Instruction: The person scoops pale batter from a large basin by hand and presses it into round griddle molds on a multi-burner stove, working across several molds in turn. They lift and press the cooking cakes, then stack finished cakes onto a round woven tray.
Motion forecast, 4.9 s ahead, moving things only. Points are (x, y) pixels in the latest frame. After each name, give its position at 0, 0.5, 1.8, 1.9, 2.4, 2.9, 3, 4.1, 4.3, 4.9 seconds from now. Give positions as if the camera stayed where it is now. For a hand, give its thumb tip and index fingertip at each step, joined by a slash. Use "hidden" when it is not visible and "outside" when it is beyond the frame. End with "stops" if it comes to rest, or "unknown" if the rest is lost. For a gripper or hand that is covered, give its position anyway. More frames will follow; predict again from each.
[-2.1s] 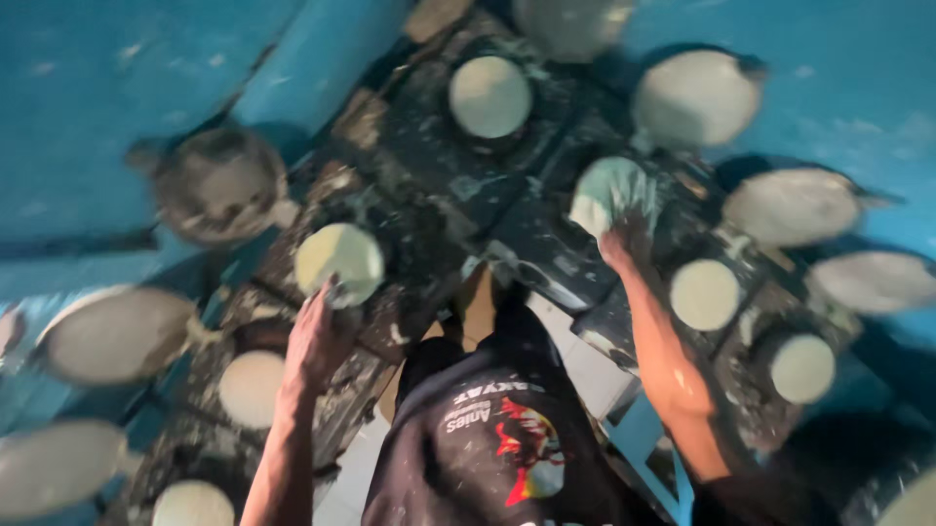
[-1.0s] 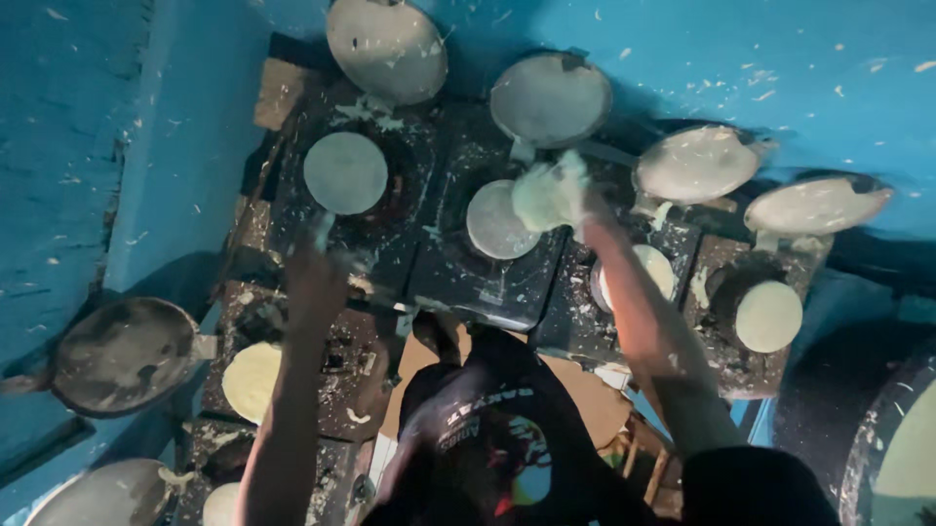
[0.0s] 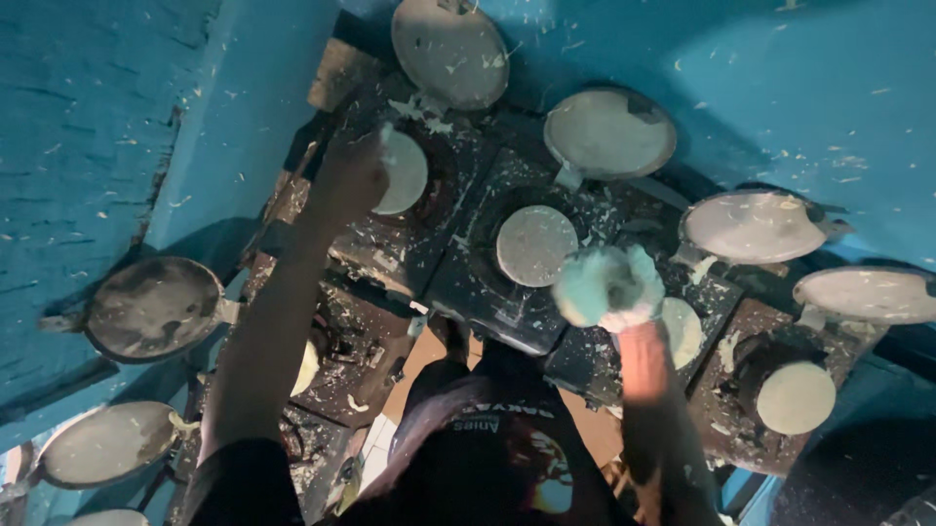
sticky lump of pale dough: (597, 286) (588, 292) (600, 294) (592, 297) (593, 311) (584, 295) (571, 304) (584, 321) (603, 301) (571, 310)
left hand: (380, 180)/(375, 136) (315, 172)/(328, 170) (370, 206)/(370, 195) (374, 187)/(377, 171) (331, 187)/(330, 169) (367, 276)/(358, 266) (368, 272)/(355, 260) (368, 268)/(361, 266) (368, 271)/(363, 270) (367, 276)/(362, 275)
right hand: (633, 262)/(593, 278) (612, 269)/(577, 263) (619, 274)/(594, 259) (608, 276)/(583, 263) (629, 299)/(591, 272) (613, 275)/(578, 250) (599, 287)/(566, 261) (597, 327)/(593, 285) (616, 310)/(589, 273) (607, 297)/(566, 271)

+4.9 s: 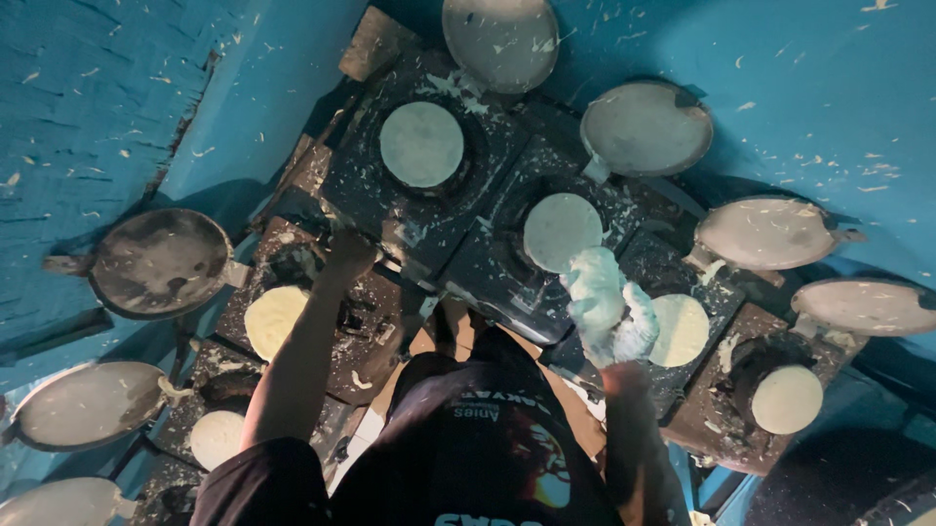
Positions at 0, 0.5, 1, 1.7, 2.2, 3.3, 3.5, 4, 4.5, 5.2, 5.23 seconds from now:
sticky lump of pale dough: (597, 297) (593, 298) (597, 296) (596, 308) (596, 302) (522, 278) (502, 268) (432, 306) hidden hidden hidden
bunch of thin pale round cakes: (276, 321) (276, 321) (276, 321) (276, 321) (276, 321) (284, 321) (293, 316) (280, 309) (196, 457) (215, 446) (212, 446)
left hand: (378, 255)/(372, 254) (376, 257)/(371, 259) (381, 250)/(375, 244) (377, 251)/(369, 244) (369, 135)/(354, 118) (333, 313)/(281, 285) (318, 331)/(270, 300) (277, 324)/(276, 311) (223, 473)/(206, 459) (262, 460)/(206, 433) (256, 460)/(197, 433)
right hand: (635, 285)/(594, 259) (629, 286)/(590, 260) (629, 285)/(596, 258) (611, 308)/(585, 273) (633, 279)/(587, 268) (552, 249)/(513, 245) (539, 241)/(506, 240) (428, 279)/(411, 284) unknown

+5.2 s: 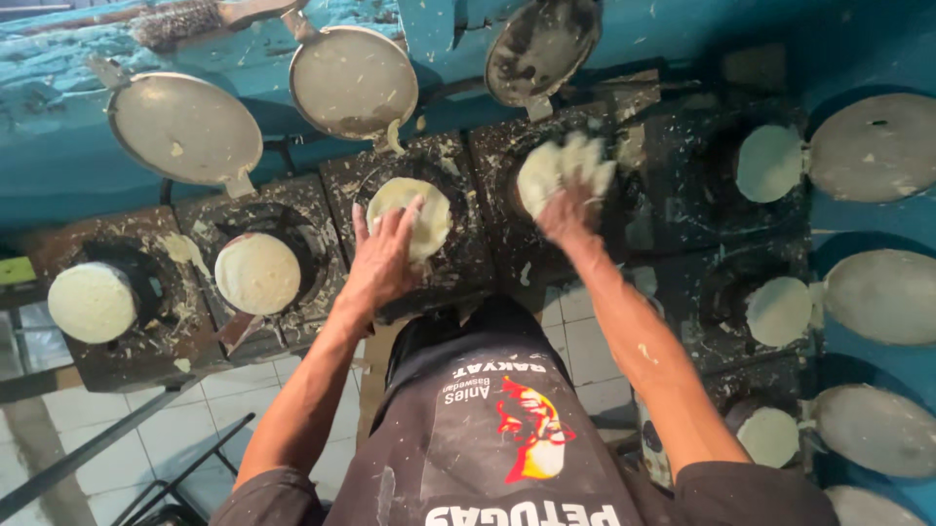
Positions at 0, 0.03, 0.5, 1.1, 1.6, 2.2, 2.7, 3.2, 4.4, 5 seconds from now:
sticky lump of pale dough: hidden hidden hidden hidden (492, 222) (419, 204) (414, 211) (411, 201) (313, 254) (302, 236)
bunch of thin pale round cakes: (409, 218) (410, 216) (411, 216) (410, 215) (278, 168) (264, 266) (266, 261) (267, 260) (28, 269) (75, 296)
left hand: (419, 263)/(415, 201) (418, 259)/(411, 195) (424, 282)/(431, 230) (412, 270)/(422, 218) (271, 215)/(235, 167) (266, 321)/(262, 279) (254, 297)/(248, 237) (261, 329)/(271, 287) (62, 315)/outside (104, 365)/(59, 341)

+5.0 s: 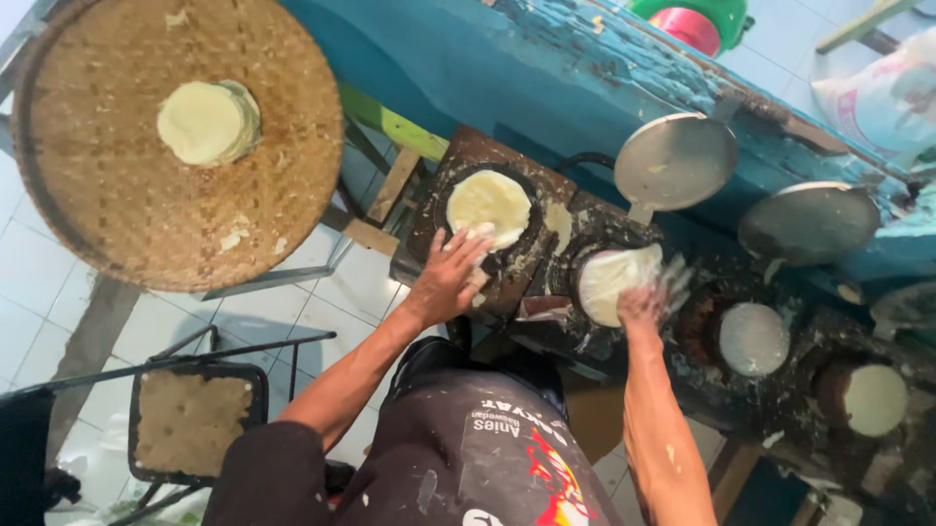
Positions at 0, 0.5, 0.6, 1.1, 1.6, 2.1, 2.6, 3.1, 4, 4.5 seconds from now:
sticky lump of pale dough: (624, 281) (617, 283) (611, 278) (645, 273) (710, 301) (665, 346) (589, 326) (535, 294) (498, 224) (509, 211)
bunch of thin pale round cakes: (488, 209) (490, 217) (490, 217) (490, 217) (490, 213) (488, 206) (312, 121) (192, 98) stops
left hand: (474, 275)/(483, 241) (433, 309)/(428, 276) (442, 305)/(435, 275) (473, 285)/(476, 259) (503, 255)/(508, 197) (501, 242)/(497, 189) (286, 113)/(269, 94) (162, 101)/(154, 103) (352, 156)/(380, 161) (410, 183)/(440, 188)
right hand: (614, 289)/(625, 270) (610, 287)/(612, 267) (600, 287)/(598, 263) (638, 275)/(647, 250) (739, 288)/(706, 264) (704, 324)/(660, 303) (621, 302)/(589, 282) (570, 270)/(539, 251) (487, 232)/(489, 207) (471, 223)/(495, 193)

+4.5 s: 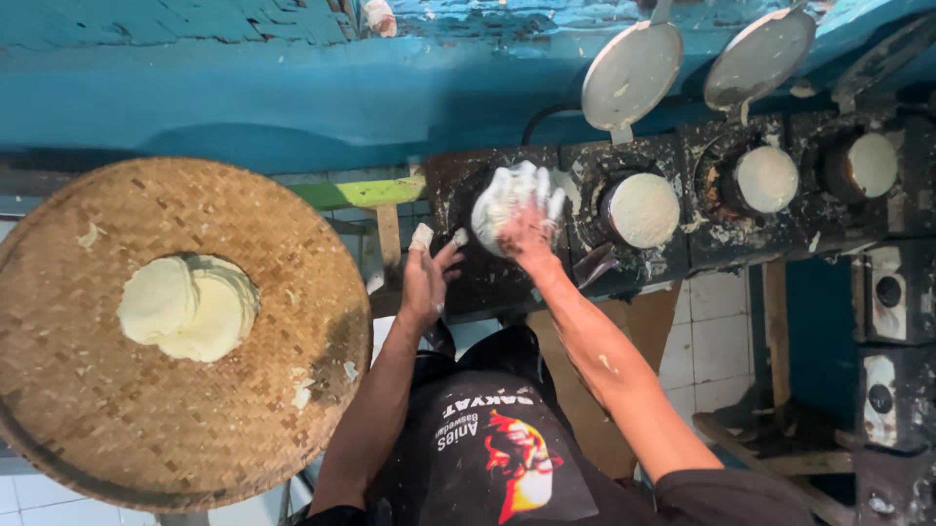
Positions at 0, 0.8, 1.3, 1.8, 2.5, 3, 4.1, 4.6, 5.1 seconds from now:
sticky lump of pale dough: (515, 202) (507, 208) (592, 230) (755, 476) outside hidden outside outside outside
left hand: (416, 235)/(437, 220) (428, 238)/(450, 224) (442, 273)/(434, 249) (528, 371)/(522, 343) (862, 505)/(849, 495) outside outside outside outside
right hand: (488, 233)/(493, 194) (488, 230)/(493, 201) (638, 214)/(597, 199) (796, 467)/(767, 442) outside unknown

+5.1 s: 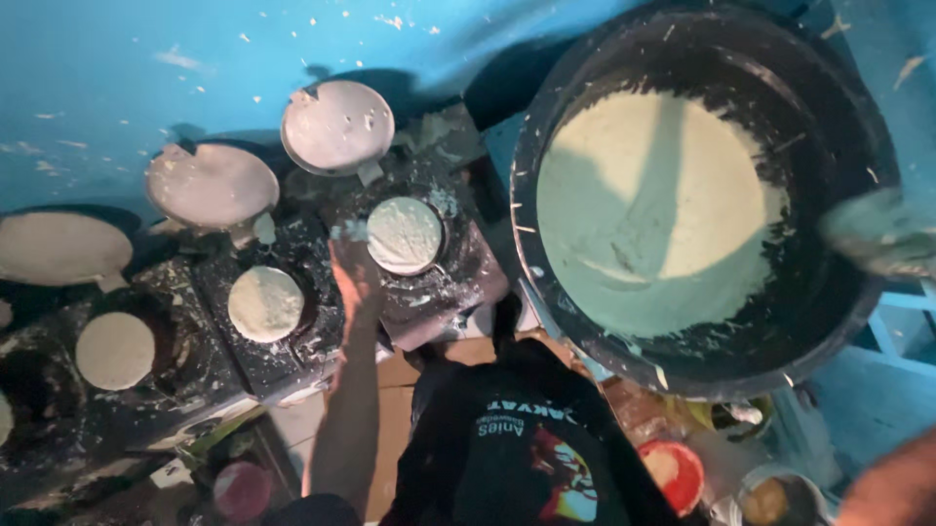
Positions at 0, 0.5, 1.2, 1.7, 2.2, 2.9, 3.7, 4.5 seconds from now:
sticky lump of pale dough: (752, 314) (728, 300) (503, 257) (396, 228) (422, 214) (455, 173) (382, 302) (295, 276)
thin pale round cake: (404, 235) (402, 234) (268, 290) (274, 301) (264, 302) (259, 302) (211, 305) (108, 349)
left hand: (347, 241)/(353, 217) (365, 213)/(351, 196) (259, 302)/(221, 277) (259, 324)/(234, 306) (295, 314)/(252, 288) (317, 308)/(259, 280) (193, 304)/(170, 281) (139, 397)/(110, 359)

